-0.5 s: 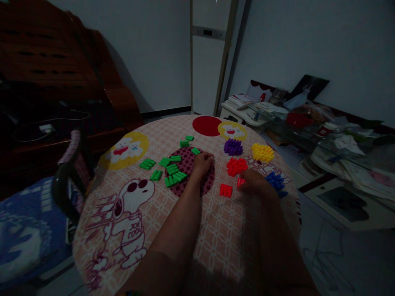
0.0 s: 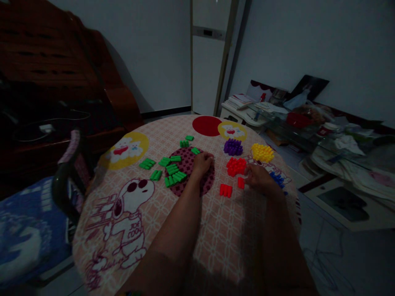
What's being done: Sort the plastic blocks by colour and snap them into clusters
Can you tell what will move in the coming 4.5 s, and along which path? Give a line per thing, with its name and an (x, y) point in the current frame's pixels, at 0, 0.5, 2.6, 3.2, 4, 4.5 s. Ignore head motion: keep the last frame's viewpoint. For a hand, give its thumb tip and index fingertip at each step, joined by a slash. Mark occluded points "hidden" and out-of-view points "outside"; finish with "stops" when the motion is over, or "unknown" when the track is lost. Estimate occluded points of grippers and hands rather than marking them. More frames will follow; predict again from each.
left hand: (210, 159)/(214, 158) (210, 159)/(214, 158) (210, 159)/(214, 158) (210, 158)/(213, 157) (267, 200)/(264, 178) (270, 198)/(267, 175)
right hand: (248, 181)/(243, 177) (242, 181)/(241, 178) (243, 167)/(243, 169) (255, 159)/(251, 160) (282, 198)/(289, 177) (272, 196)/(272, 173)

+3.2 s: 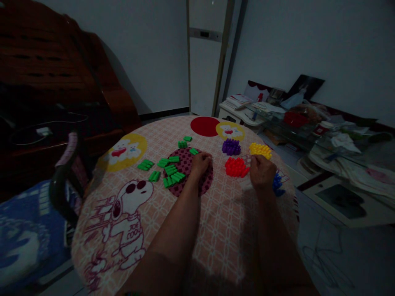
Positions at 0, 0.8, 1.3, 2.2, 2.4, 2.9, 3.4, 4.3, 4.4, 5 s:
blue block cluster: (277, 181) (271, 183) (272, 182) (271, 173) (273, 174) stops
green block: (182, 145) (182, 145) (182, 145) (182, 145) (182, 145) (182, 145) (182, 145) hidden hidden (188, 171)
left hand: (208, 158)/(212, 157) (265, 199)/(262, 177) (268, 196)/(265, 174) (267, 185)/(266, 167) (268, 185)/(266, 164) (213, 167)/(216, 160) (177, 154)/(174, 145) (200, 144)/(196, 141) (200, 150)/(196, 145) (194, 171)/(193, 164)
right hand: (252, 158)/(248, 160) (280, 197)/(287, 176) (271, 194)/(270, 172) (270, 184)/(266, 164) (271, 185)/(272, 164) (262, 184)/(258, 180) (224, 186)/(221, 187) stops

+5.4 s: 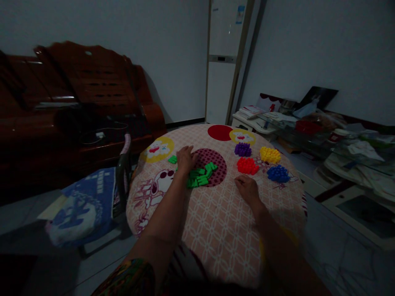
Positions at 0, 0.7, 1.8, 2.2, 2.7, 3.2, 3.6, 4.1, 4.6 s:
green block: (212, 167) (212, 167) (212, 167) (212, 167) (212, 167) (223, 170) (232, 173) (272, 183) (267, 183)
green block: (208, 172) (208, 172) (262, 174) (257, 181) stops
green block: (173, 160) (204, 165) hidden hidden hidden hidden hidden hidden hidden
left hand: (196, 155)/(194, 148) (209, 167)/(208, 165) (208, 165)/(209, 166) (209, 165)/(210, 166) (209, 166)/(211, 165) (204, 164)/(206, 166) (208, 168)/(209, 167) stops
right hand: (237, 181)/(234, 184) (237, 181)/(234, 183) (263, 175)/(264, 167) (260, 182)/(254, 177) (255, 177)/(251, 170) (214, 167)/(210, 165) (230, 175)/(227, 166) (269, 185)/(271, 177) (268, 185)/(265, 177)

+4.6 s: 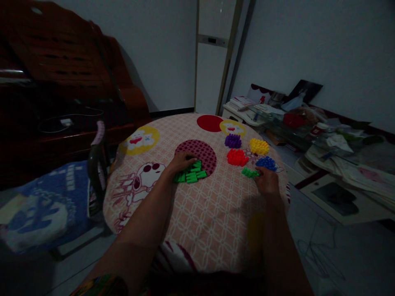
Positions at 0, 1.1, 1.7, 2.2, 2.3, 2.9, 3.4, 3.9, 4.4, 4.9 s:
green block: (197, 164) (204, 164) (231, 167) (248, 173) (247, 173) (247, 175) hidden hidden hidden hidden
green block: (196, 169) (196, 169) (196, 169) (196, 169) (196, 169) (196, 169) (210, 172) (249, 179) (255, 178) hidden
right hand: (256, 176)/(253, 169) (208, 168)/(205, 164) (232, 169)/(231, 169) (250, 176)/(248, 174) (251, 176)/(249, 174) (200, 170)/(201, 169) (213, 178)/(209, 175) (251, 184)/(251, 183) (256, 182)/(256, 182) (249, 177)/(248, 180)

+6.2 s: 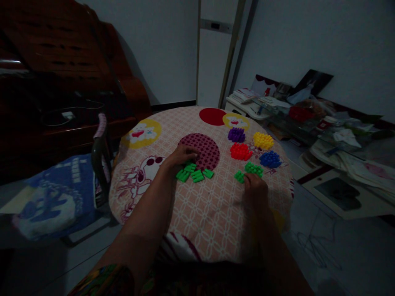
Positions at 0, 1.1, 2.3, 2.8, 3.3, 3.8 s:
green block: (208, 173) (208, 173) (261, 184) (257, 180) stops
green block: (197, 176) (197, 176) (197, 176) (197, 176) (197, 176) (207, 175)
left hand: (197, 157)/(199, 155) (194, 153)/(196, 151) (194, 154)/(195, 152) (195, 154)/(195, 151) (187, 147)/(187, 147) (185, 148)/(186, 148)
right hand: (246, 177)/(242, 178) (219, 173)/(217, 174) (264, 180)/(263, 182) (261, 178)/(262, 179) (215, 171)/(215, 173) (207, 178)/(208, 181)

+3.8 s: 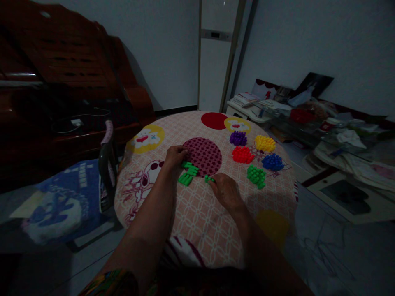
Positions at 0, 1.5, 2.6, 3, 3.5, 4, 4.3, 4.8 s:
green block: (193, 171) (190, 171) (269, 180) (265, 178) (265, 178) hidden hidden hidden
green block: (185, 179) (185, 179) (185, 179) (185, 179) (185, 179) (184, 181) (233, 179) (252, 164)
right hand: (209, 181)/(211, 184) (193, 173)/(188, 171) (272, 174)/(270, 177) (270, 172)/(268, 175) (217, 172)/(214, 175) (185, 186)/(182, 181) (235, 181)/(232, 172) (251, 162)/(249, 162)

